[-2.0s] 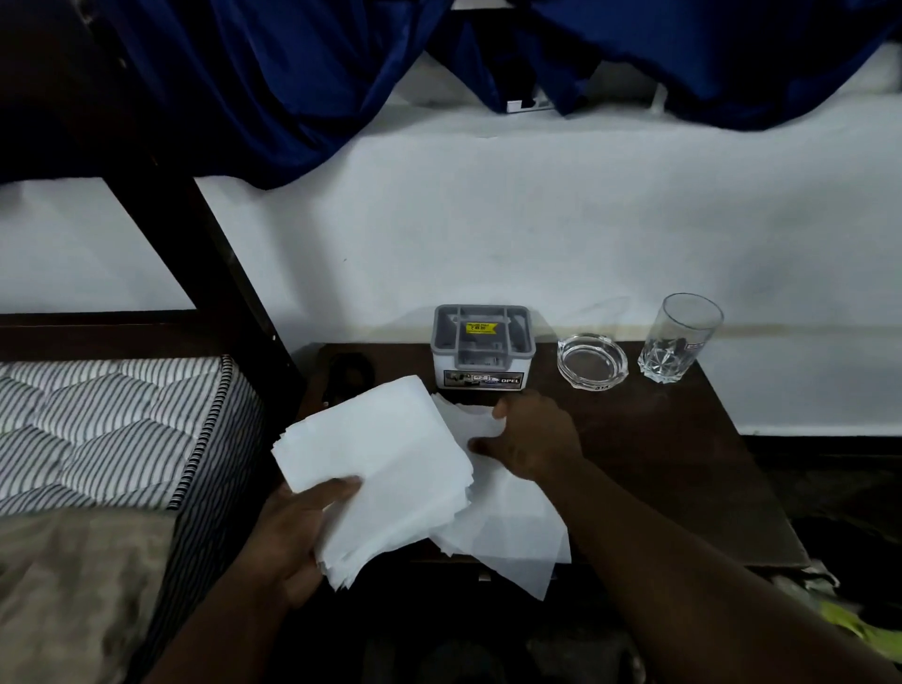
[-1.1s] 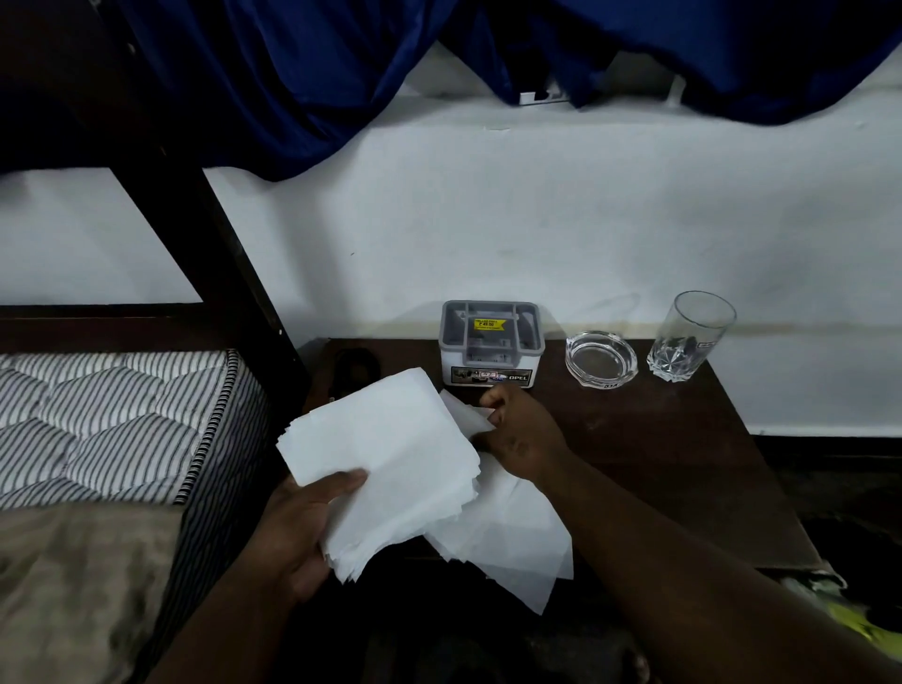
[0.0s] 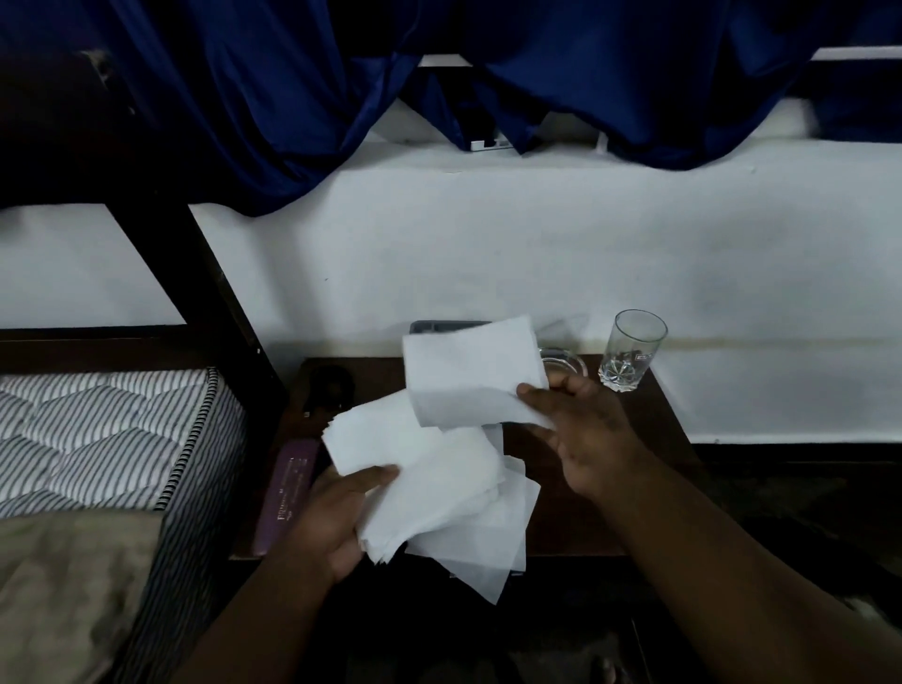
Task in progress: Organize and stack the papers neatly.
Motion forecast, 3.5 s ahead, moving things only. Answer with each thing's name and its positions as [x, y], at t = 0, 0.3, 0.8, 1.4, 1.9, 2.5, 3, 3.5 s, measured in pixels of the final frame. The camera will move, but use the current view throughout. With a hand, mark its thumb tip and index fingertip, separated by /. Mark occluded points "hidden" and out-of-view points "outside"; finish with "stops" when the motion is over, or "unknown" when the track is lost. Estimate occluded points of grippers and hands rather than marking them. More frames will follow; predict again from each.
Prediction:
stack of white papers: [416, 470] [424, 470] [440, 470] [399, 457] [381, 456] stops
white paper sheet: [475, 372] [437, 427] [440, 442] hidden hidden hidden hidden hidden
white paper sheet: [483, 536] [483, 536] [483, 536] [483, 536] [481, 523] [481, 518] [483, 508] [479, 504]
right hand: [518, 391]/[525, 382] [482, 419]/[489, 410] [478, 432]/[476, 415] [528, 431]/[532, 435] [513, 504]/[528, 485] [523, 485]/[534, 475] [521, 469]/[524, 462] [510, 483]/[519, 452]

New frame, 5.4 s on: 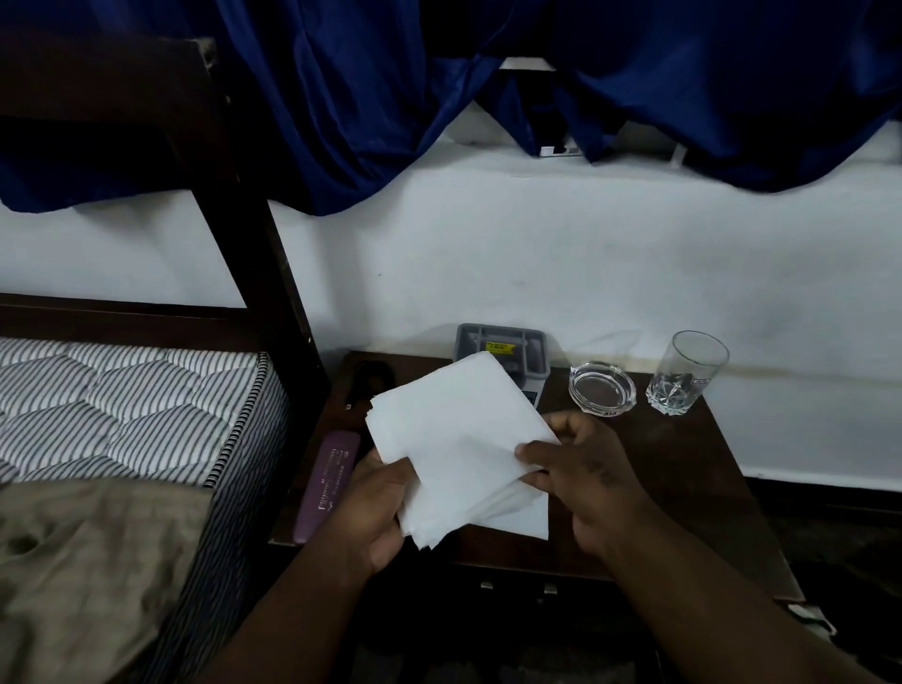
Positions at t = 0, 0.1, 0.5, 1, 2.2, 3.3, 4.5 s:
stack of white papers: hidden [452, 449] [465, 457] [446, 472] [394, 451] [495, 492] [498, 482]
white paper sheet: [465, 434] [458, 438] [468, 449] [449, 468] hidden hidden hidden
white paper sheet: [523, 519] [523, 519] [523, 519] [523, 519] [505, 462] [494, 459] [496, 476]
right hand: [515, 451]/[527, 429] [507, 456]/[521, 435] [507, 428]/[512, 411] [479, 459]/[472, 437] [517, 453]/[534, 427] [522, 422]/[524, 379] [531, 475]/[517, 459]

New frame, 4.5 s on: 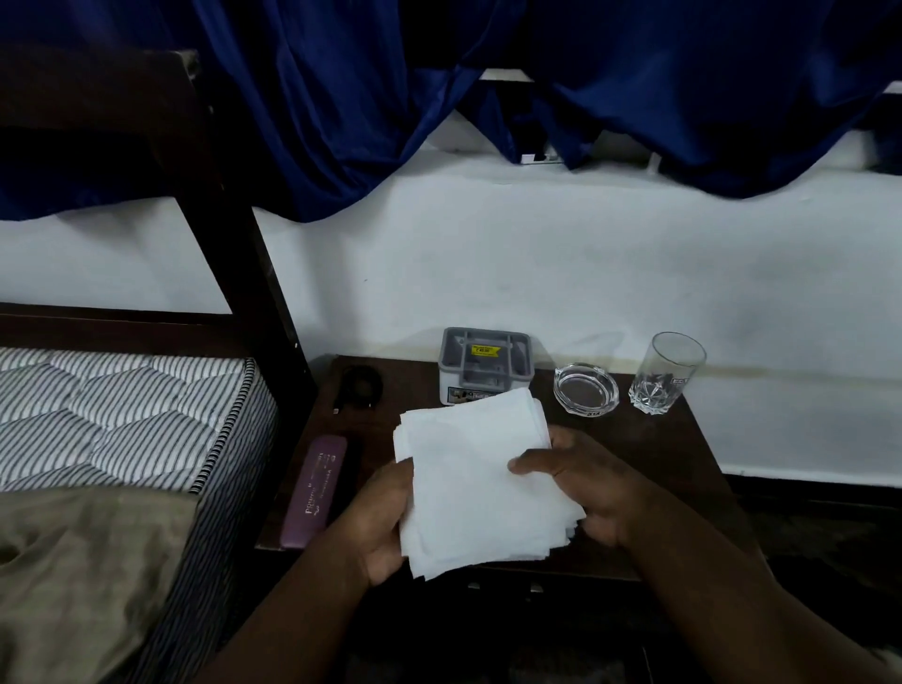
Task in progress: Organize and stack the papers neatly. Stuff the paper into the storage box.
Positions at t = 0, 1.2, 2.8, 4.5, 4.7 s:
stack of white papers: [482, 482] [493, 493] [555, 345] [525, 331] [526, 331]
left hand: [447, 455]/[466, 453] [453, 437]/[478, 463] [545, 411]/[529, 356] [542, 394]/[513, 344] [542, 392]/[511, 344]
right hand: [514, 475]/[501, 459] [485, 455]/[484, 459] [576, 335]/[555, 340] [527, 289]/[529, 287] [540, 323]/[533, 316]

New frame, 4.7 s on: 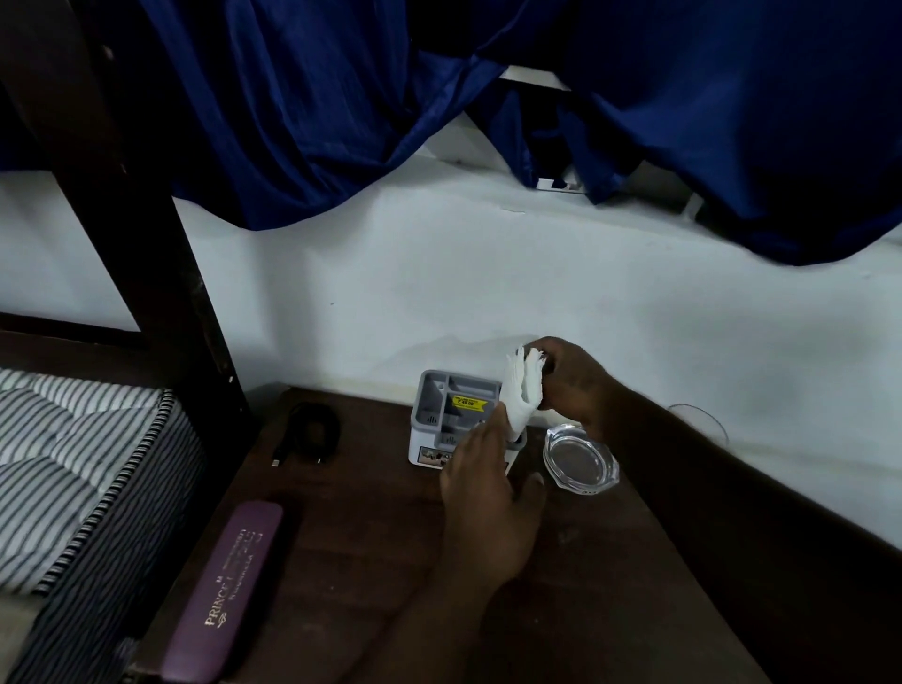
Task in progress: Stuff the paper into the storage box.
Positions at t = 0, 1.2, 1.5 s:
left hand: [537, 475]/[503, 407] [537, 447]/[485, 375] [541, 501]/[496, 409]
right hand: [537, 380]/[528, 368] [575, 382]/[572, 380] [612, 402]/[607, 401]

